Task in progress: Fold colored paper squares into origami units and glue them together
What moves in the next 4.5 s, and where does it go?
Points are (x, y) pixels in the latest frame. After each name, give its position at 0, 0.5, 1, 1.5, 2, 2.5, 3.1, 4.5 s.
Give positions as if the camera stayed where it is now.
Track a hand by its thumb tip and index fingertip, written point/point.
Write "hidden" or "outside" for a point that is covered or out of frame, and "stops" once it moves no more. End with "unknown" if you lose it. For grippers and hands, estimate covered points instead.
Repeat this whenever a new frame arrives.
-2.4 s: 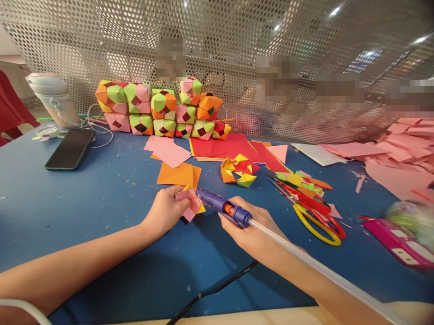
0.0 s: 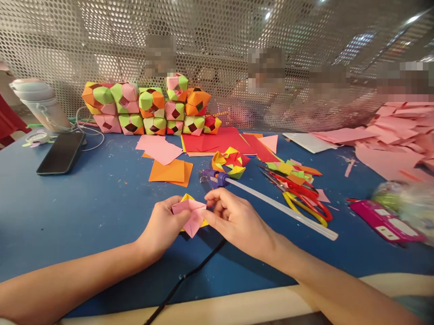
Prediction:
pink and yellow origami unit: (191, 216) (198, 221) (199, 219) (199, 220) (200, 225) (199, 223) (196, 210) (189, 204)
left hand: (189, 214)/(191, 216) (200, 211)/(199, 211) (196, 204)/(195, 213) (194, 207)/(196, 214) (197, 208)/(198, 215) (195, 207)/(193, 212) (191, 204)/(185, 208) (188, 195)/(189, 202)
right hand: (203, 211)/(206, 204) (200, 207)/(204, 209) (200, 206)/(201, 206) (208, 208)/(204, 213) (201, 210)/(204, 208) (203, 206)/(202, 206) (204, 206)/(203, 196) (218, 207)/(222, 217)

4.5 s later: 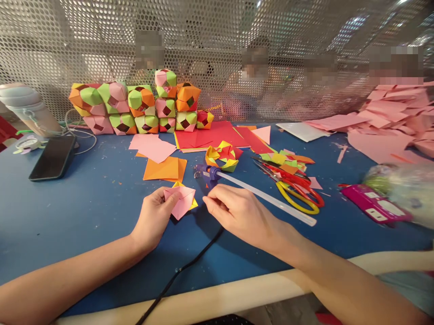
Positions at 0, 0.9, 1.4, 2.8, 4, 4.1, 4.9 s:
purple hot glue gun: (209, 176) (208, 174) (204, 195) (209, 192) (214, 178) (214, 178) (215, 190)
pink and yellow origami unit: (182, 200) (175, 194) (176, 197) (176, 197) (177, 201) (179, 201) (181, 205)
left hand: (180, 192)/(182, 199) (174, 187)/(176, 192) (174, 186)/(176, 195) (176, 188)/(181, 196) (177, 192)/(179, 198) (178, 193)/(180, 199) (181, 199)/(179, 205)
right hand: (209, 201)/(214, 211) (206, 191)/(203, 190) (199, 203)/(204, 204) (203, 202)/(209, 204) (209, 190)/(220, 195) (212, 192)/(222, 197) (209, 201)/(208, 208)

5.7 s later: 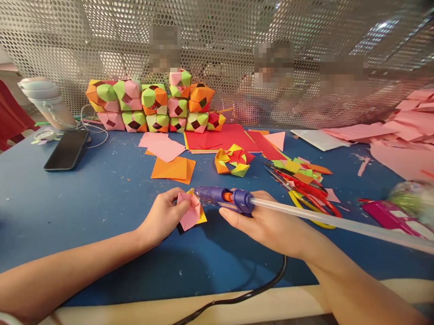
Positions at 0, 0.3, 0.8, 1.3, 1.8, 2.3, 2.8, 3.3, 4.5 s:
purple hot glue gun: (228, 198) (228, 199) (227, 198) (238, 173) (224, 179) (226, 175) stops
pink and yellow origami unit: (191, 209) (191, 210) (191, 210) (188, 203) (188, 203) (199, 217) (199, 215) (200, 217) (203, 225)
left hand: (192, 201)/(192, 207) (191, 201)/(192, 208) (191, 202)/(192, 208) (186, 196)/(186, 201) (187, 194)/(186, 201) (200, 205)/(196, 213) (195, 200)/(195, 208) (194, 202)/(196, 209) (199, 207)/(199, 215)
right hand: (224, 208)/(232, 219) (224, 209)/(235, 221) (225, 210)/(237, 221) (228, 183)/(230, 195) (226, 201)/(253, 216) (203, 205)/(204, 204) (204, 206)/(201, 202) (209, 207)/(201, 211) (204, 207)/(205, 214)

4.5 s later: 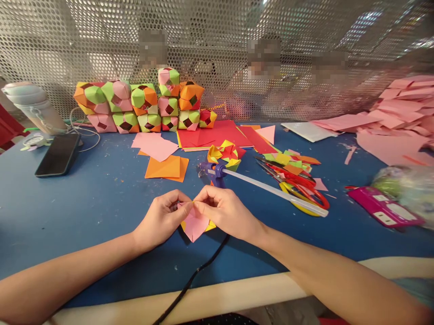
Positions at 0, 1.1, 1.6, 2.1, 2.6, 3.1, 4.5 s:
purple hot glue gun: (215, 172) (215, 172) (216, 174) (214, 170) (207, 191) (206, 191) (211, 190)
pink and yellow origami unit: (195, 221) (192, 214) (181, 196) (177, 195) (178, 197) stops
left hand: (191, 205)/(191, 212) (193, 200)/(192, 207) (179, 189)/(176, 196) (176, 188)/(173, 195) (177, 189)/(176, 196) (177, 190)/(176, 197) (177, 192)/(174, 201)
right hand: (195, 204)/(197, 211) (197, 199)/(196, 205) (213, 189)/(224, 192) (211, 182)/(208, 187) (202, 199)/(207, 203) (202, 201)/(210, 205) (207, 199)/(211, 204)

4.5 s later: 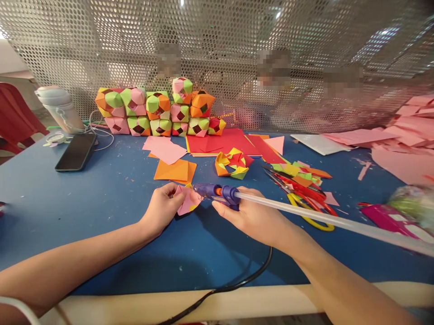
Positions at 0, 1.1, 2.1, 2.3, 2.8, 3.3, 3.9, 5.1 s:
purple hot glue gun: (220, 193) (222, 192) (222, 179) stops
pink and yellow origami unit: (189, 200) (189, 200) (190, 199) (195, 209) (199, 214) (200, 221) (200, 215) (202, 219)
left hand: (186, 194)/(182, 202) (188, 194)/(184, 202) (189, 193)/(188, 195) (197, 200)/(194, 202) (195, 198)/(195, 207) (199, 202)/(199, 211) (198, 200)/(197, 207) (202, 205)/(194, 209)
right hand: (215, 202)/(218, 208) (216, 201)/(219, 209) (217, 210)/(229, 219) (204, 204)/(206, 196) (204, 204)/(203, 202) (205, 204)/(208, 201) (206, 201)/(206, 194) (205, 204)/(206, 211)

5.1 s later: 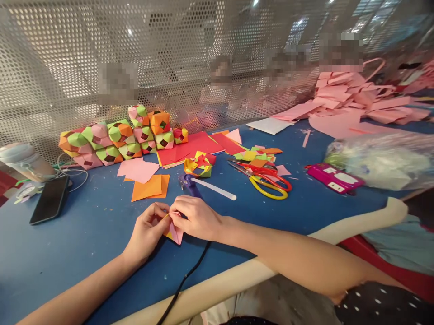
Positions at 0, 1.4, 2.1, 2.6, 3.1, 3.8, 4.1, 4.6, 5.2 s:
pink and yellow origami unit: (175, 229) (161, 216) (174, 225) (212, 232) (222, 165) (224, 168) stops
red and yellow origami unit: (207, 158) (206, 147) (207, 151) stops
left hand: (172, 217)/(166, 222) (167, 204)/(158, 208) (177, 215)/(175, 207) (184, 223)/(187, 207) (153, 197)/(151, 190) (145, 192)/(143, 191) (146, 194)/(143, 193) (155, 210)/(156, 204) (178, 245)/(187, 241)
right hand: (174, 215)/(176, 221) (207, 155)/(207, 146) (218, 220)/(228, 221) (221, 217)/(224, 221) (232, 157)/(231, 160) (247, 177)/(244, 183) (257, 214)/(250, 213) (243, 210)/(232, 209) (247, 216)/(234, 214)

